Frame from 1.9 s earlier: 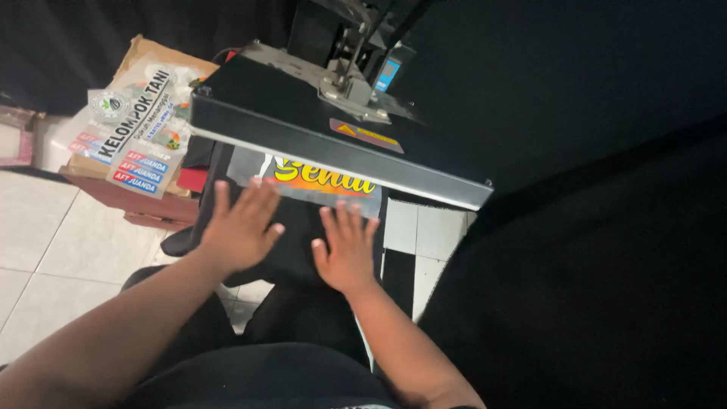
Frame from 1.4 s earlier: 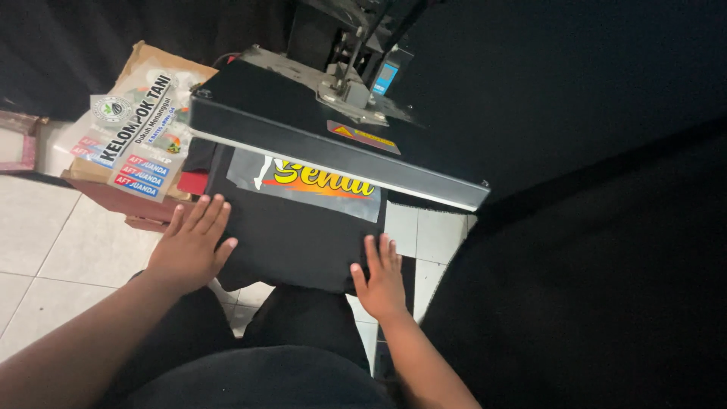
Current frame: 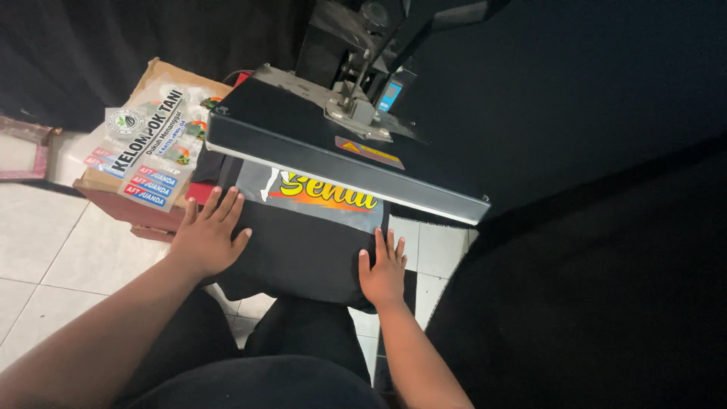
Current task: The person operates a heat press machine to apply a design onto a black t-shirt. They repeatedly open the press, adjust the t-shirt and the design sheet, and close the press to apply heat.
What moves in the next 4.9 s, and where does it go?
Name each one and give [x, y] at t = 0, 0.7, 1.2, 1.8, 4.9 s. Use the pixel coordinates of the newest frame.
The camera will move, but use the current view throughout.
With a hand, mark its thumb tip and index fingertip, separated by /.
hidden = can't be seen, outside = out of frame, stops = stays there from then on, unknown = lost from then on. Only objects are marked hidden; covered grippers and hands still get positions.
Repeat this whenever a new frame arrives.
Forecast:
black heat press upper platen with handle: [350, 142] [350, 142] [353, 144] [326, 187] [320, 185]
black t-shirt: [301, 243] [269, 284] stops
left hand: [252, 229]/[242, 198] [161, 78]/[153, 109] [196, 131]/[241, 100] [194, 232]/[218, 209] [86, 354]/[67, 323]
right hand: [364, 250]/[378, 230] [522, 204]/[501, 195] [490, 189]/[481, 214] [423, 254]/[428, 281] [425, 380]/[412, 371]

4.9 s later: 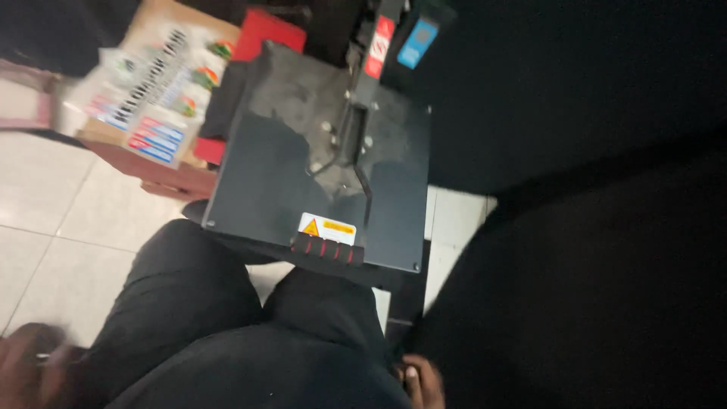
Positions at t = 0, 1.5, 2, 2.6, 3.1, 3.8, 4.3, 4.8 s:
left hand: [83, 334]/[63, 304] [289, 212]/[289, 174] [280, 210]/[261, 168] [279, 210]/[261, 166] [284, 211]/[292, 175] [276, 191]/[267, 155] [272, 191]/[261, 157] [256, 221]/[243, 182]
right hand: [414, 365]/[403, 354] [360, 215]/[374, 189] [369, 216]/[367, 199] [293, 275]/[300, 250] [335, 211]/[356, 187] [365, 209]/[378, 186] [376, 213]/[386, 190] [373, 242]/[390, 218]

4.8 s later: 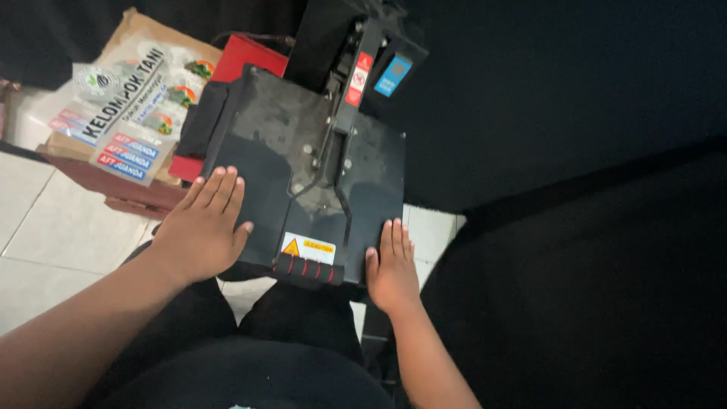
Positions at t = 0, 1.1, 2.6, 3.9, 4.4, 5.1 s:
left hand: [250, 225]/[237, 183] [282, 214]/[264, 169] [281, 212]/[264, 167] [285, 214]/[277, 172] [283, 215]/[275, 163] [285, 213]/[276, 170]
right hand: [371, 249]/[387, 224] [353, 233]/[365, 200] [353, 230]/[375, 192] [351, 229]/[359, 198] [352, 230]/[377, 192] [351, 227]/[358, 198]

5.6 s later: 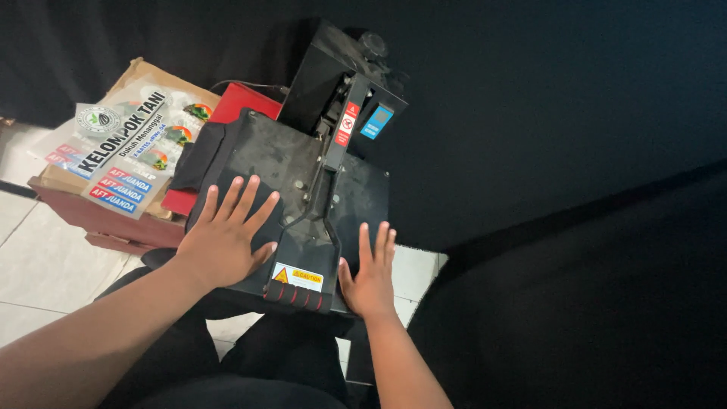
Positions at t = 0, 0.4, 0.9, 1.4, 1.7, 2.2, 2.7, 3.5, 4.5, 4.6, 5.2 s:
black heat press upper platen with handle: [300, 209] [300, 209] [292, 212] [280, 212] [288, 212] [310, 217] [315, 215] [316, 213] [317, 240] [331, 231] [355, 180]
black t-shirt: [241, 306] [241, 306] [241, 306] [241, 306] [241, 306] [241, 306] [241, 306] [241, 306] [241, 306] [241, 306] [293, 270]
transfer sheet with yellow Sehat lettering: hidden hidden hidden hidden hidden hidden hidden hidden [296, 277] [296, 277] [310, 219]
left hand: [275, 247]/[273, 196] [276, 248]/[269, 209] [268, 250]/[259, 212] [260, 256]/[254, 212] [262, 254]/[255, 210] [254, 251]/[253, 235] [193, 271]/[214, 255] [193, 270]/[215, 254] [208, 213]/[223, 210] [203, 191]/[218, 177] [255, 249]/[251, 217]
right hand: [342, 260]/[364, 225] [340, 261]/[349, 235] [299, 310]/[301, 290] [321, 305]/[311, 291] [364, 310]/[366, 274] [391, 308]/[384, 298] [393, 311]/[387, 304] [397, 310]/[389, 296] [428, 267]/[409, 266] [454, 266]/[437, 261] [334, 271]/[345, 248]

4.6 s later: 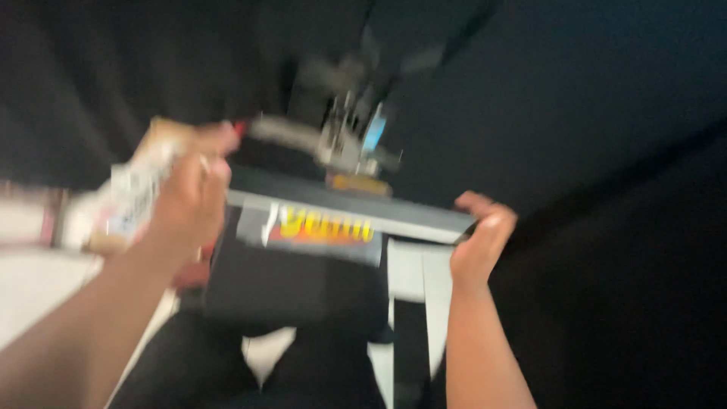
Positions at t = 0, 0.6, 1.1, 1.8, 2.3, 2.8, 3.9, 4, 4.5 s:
black heat press upper platen with handle: [346, 184] [366, 121] [366, 121] [366, 121] [366, 121] [366, 121] [366, 121] [363, 127] [362, 139]
black t-shirt: [301, 282] [322, 232] [314, 235] [314, 234] [313, 233] [311, 230] [279, 266] stops
transfer sheet with yellow Sehat lettering: [311, 229] [331, 175] [323, 181] [322, 182] [323, 182] [322, 180] [323, 188] stops
left hand: [208, 154]/[224, 138] [282, 214]/[275, 181] [272, 226]/[267, 195] [269, 230]/[265, 200] [268, 230]/[265, 197] [267, 229]/[263, 196] [207, 165]/[200, 187] [209, 113]/[208, 131] [210, 126]/[213, 145]
right hand: [496, 214]/[476, 209] [365, 230]/[376, 205] [363, 244]/[371, 220] [364, 248]/[373, 223] [364, 248]/[376, 222] [364, 247]/[377, 221] [472, 221]/[460, 219] [502, 189]/[481, 203] [487, 185]/[489, 218]

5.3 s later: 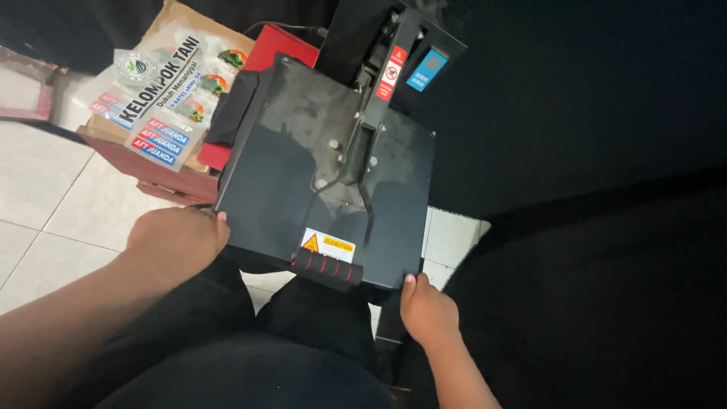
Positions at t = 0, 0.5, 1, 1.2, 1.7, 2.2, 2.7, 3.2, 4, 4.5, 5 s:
left hand: [196, 236]/[216, 218] [246, 211]/[243, 177] [297, 207]/[288, 170] [295, 205]/[288, 167] [304, 215]/[299, 171] [298, 216]/[296, 172] [295, 215]/[293, 170] [295, 227]/[296, 192] [286, 183]/[278, 147] [293, 223]/[285, 167] [302, 223]/[295, 174]
right hand: [408, 280]/[413, 293] [399, 261]/[423, 225] [373, 238]/[396, 204] [371, 238]/[386, 204] [373, 240]/[397, 202] [371, 239]/[390, 205] [370, 239]/[381, 208] [370, 244]/[379, 215] [406, 223]/[417, 198] [380, 237]/[405, 206] [363, 250]/[384, 217]

